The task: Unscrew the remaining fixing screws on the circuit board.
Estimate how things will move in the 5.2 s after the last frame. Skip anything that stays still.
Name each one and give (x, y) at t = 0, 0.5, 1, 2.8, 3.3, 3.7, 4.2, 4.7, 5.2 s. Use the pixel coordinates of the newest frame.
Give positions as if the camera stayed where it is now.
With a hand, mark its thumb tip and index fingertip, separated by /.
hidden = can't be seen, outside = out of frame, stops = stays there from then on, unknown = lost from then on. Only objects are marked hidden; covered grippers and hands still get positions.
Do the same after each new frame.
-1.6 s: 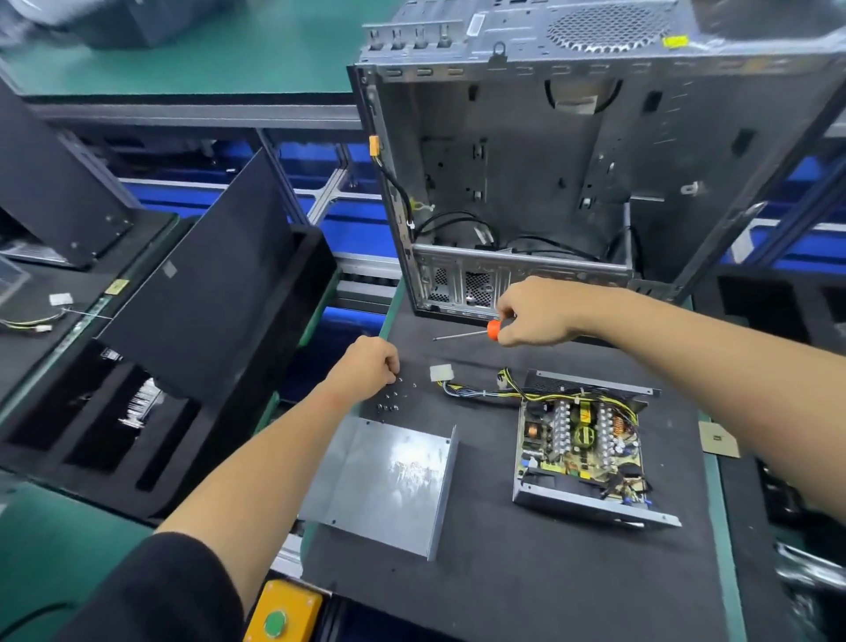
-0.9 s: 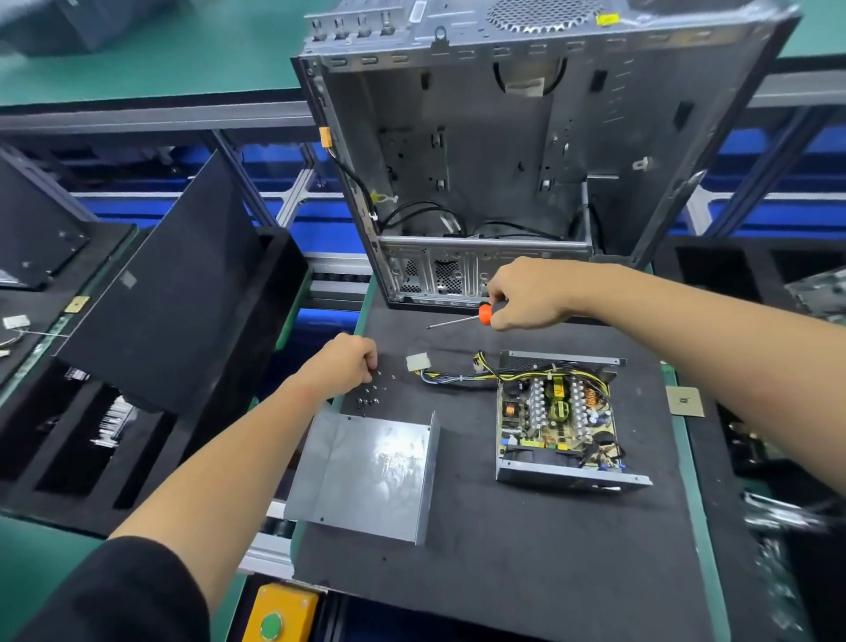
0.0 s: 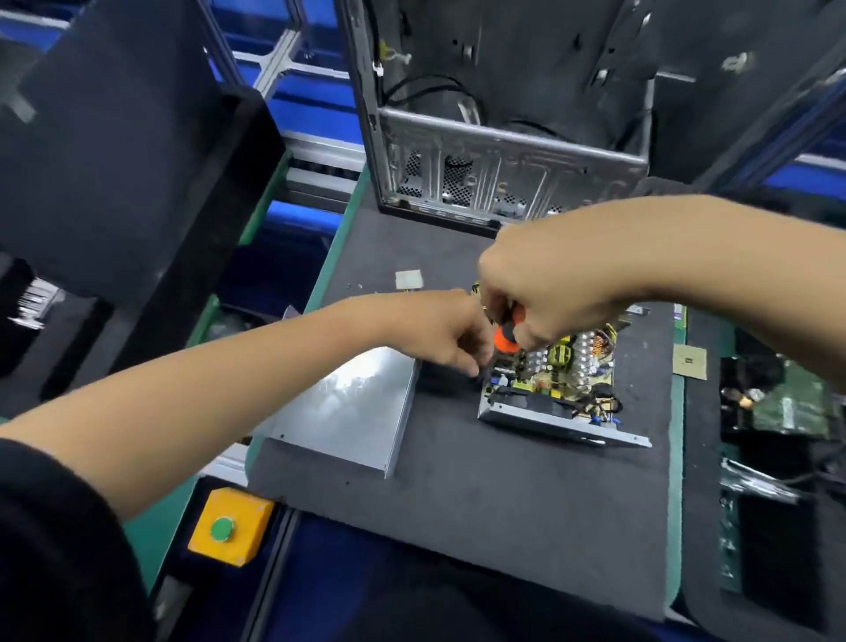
orange-handled screwdriver: (506, 339) (500, 353) (502, 358) (518, 363) (523, 361) (529, 363) (528, 358) (522, 370) (525, 362)
silver metal power supply cover: (344, 397) (344, 397) (344, 397) (344, 397) (344, 397) (344, 397) (335, 416) stops
right hand: (509, 340)/(520, 326) (500, 348)/(503, 334) (502, 349)/(506, 337) (496, 330)/(515, 320) (494, 321)/(527, 326) (555, 357)/(530, 363) (545, 346)/(522, 335) (490, 326)/(521, 342) (499, 325)/(508, 314)

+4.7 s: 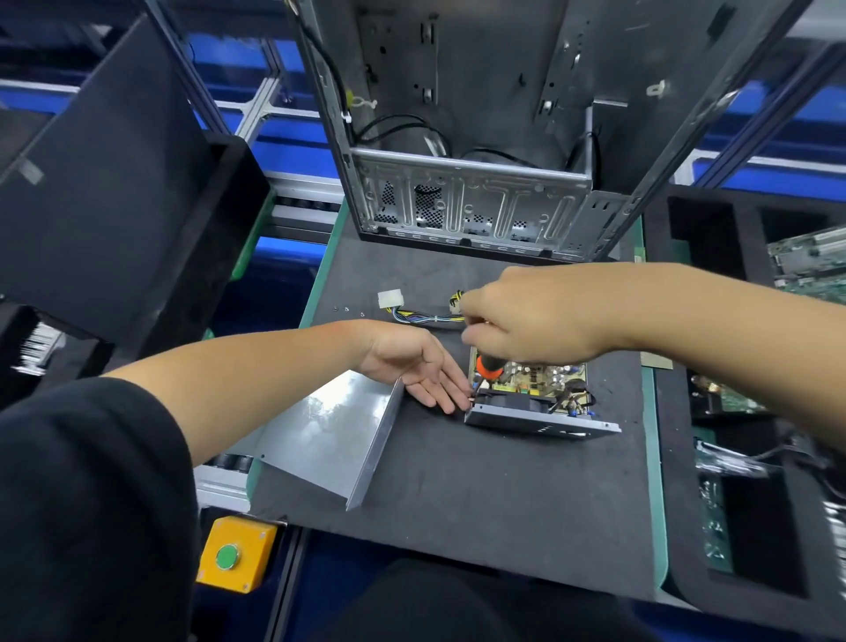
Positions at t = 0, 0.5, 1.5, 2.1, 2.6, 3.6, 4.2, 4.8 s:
orange-handled screwdriver: (490, 367) (493, 359) (493, 360) (498, 358) (491, 357) (494, 347) (494, 337) (476, 300)
left hand: (426, 380)/(467, 395) (427, 380)/(468, 395) (424, 380)/(464, 396) (432, 383)/(466, 396) (437, 383)/(467, 396) (445, 389)/(460, 393) (452, 392)/(466, 383) (428, 358)/(438, 354)
right hand: (459, 330)/(488, 342) (467, 328)/(474, 318) (473, 340)/(484, 331) (467, 324)/(492, 322) (477, 351)/(479, 334) (494, 339)/(491, 327) (496, 324)/(497, 312) (484, 297)/(492, 273)

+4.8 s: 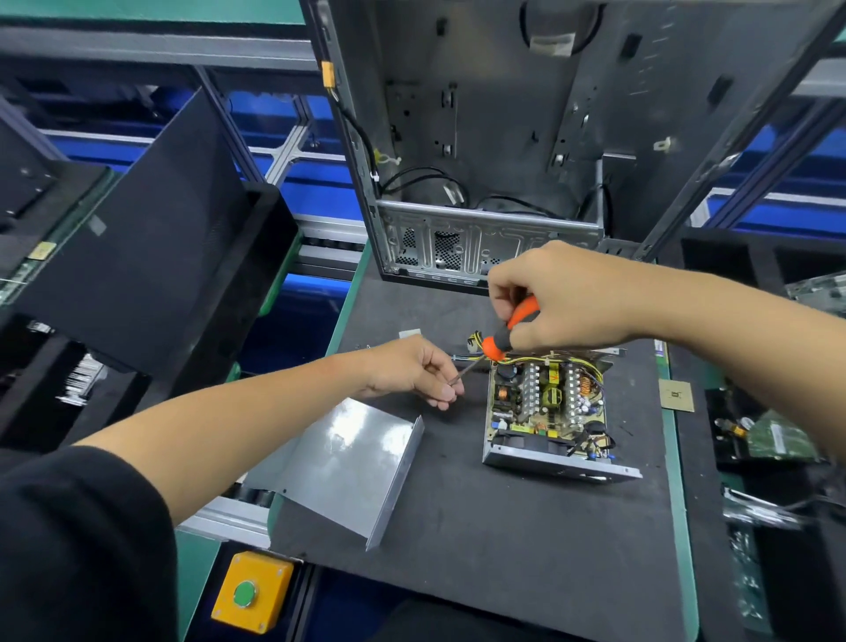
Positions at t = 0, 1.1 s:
orange-handled screwdriver: (494, 347) (470, 284)
left hand: (446, 398)/(457, 394) (368, 331)/(378, 330)
right hand: (502, 344)/(510, 321) (480, 291)/(501, 291)

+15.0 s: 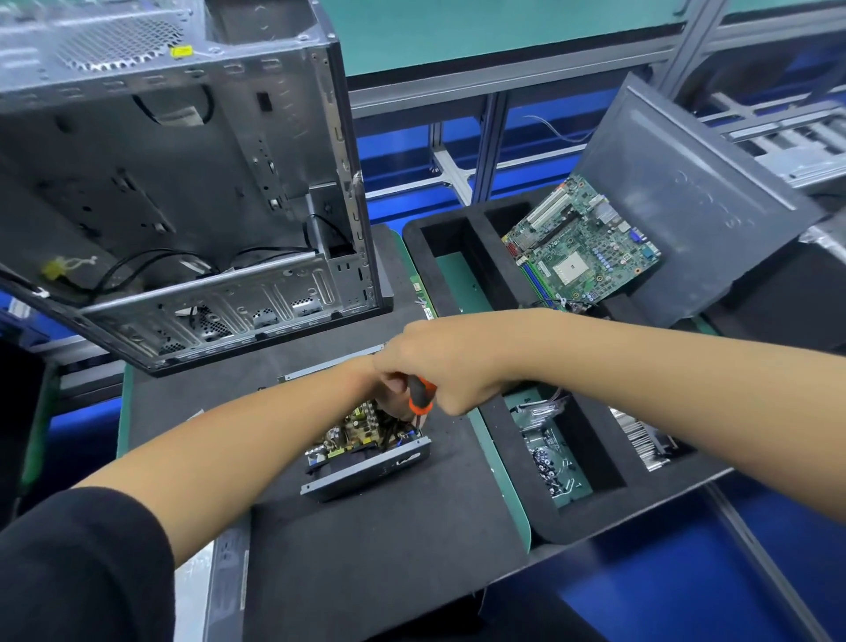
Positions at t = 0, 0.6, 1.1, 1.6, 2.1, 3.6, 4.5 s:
orange-handled screwdriver: (420, 398) (431, 399) (442, 395) (443, 385) (447, 374) (217, 353) (286, 319)
right hand: (437, 392)/(407, 385) (424, 384)/(429, 375) (441, 382)/(439, 375) (437, 377)/(442, 366) (440, 368)/(448, 353) (234, 363)/(251, 342) (305, 319)/(319, 305)

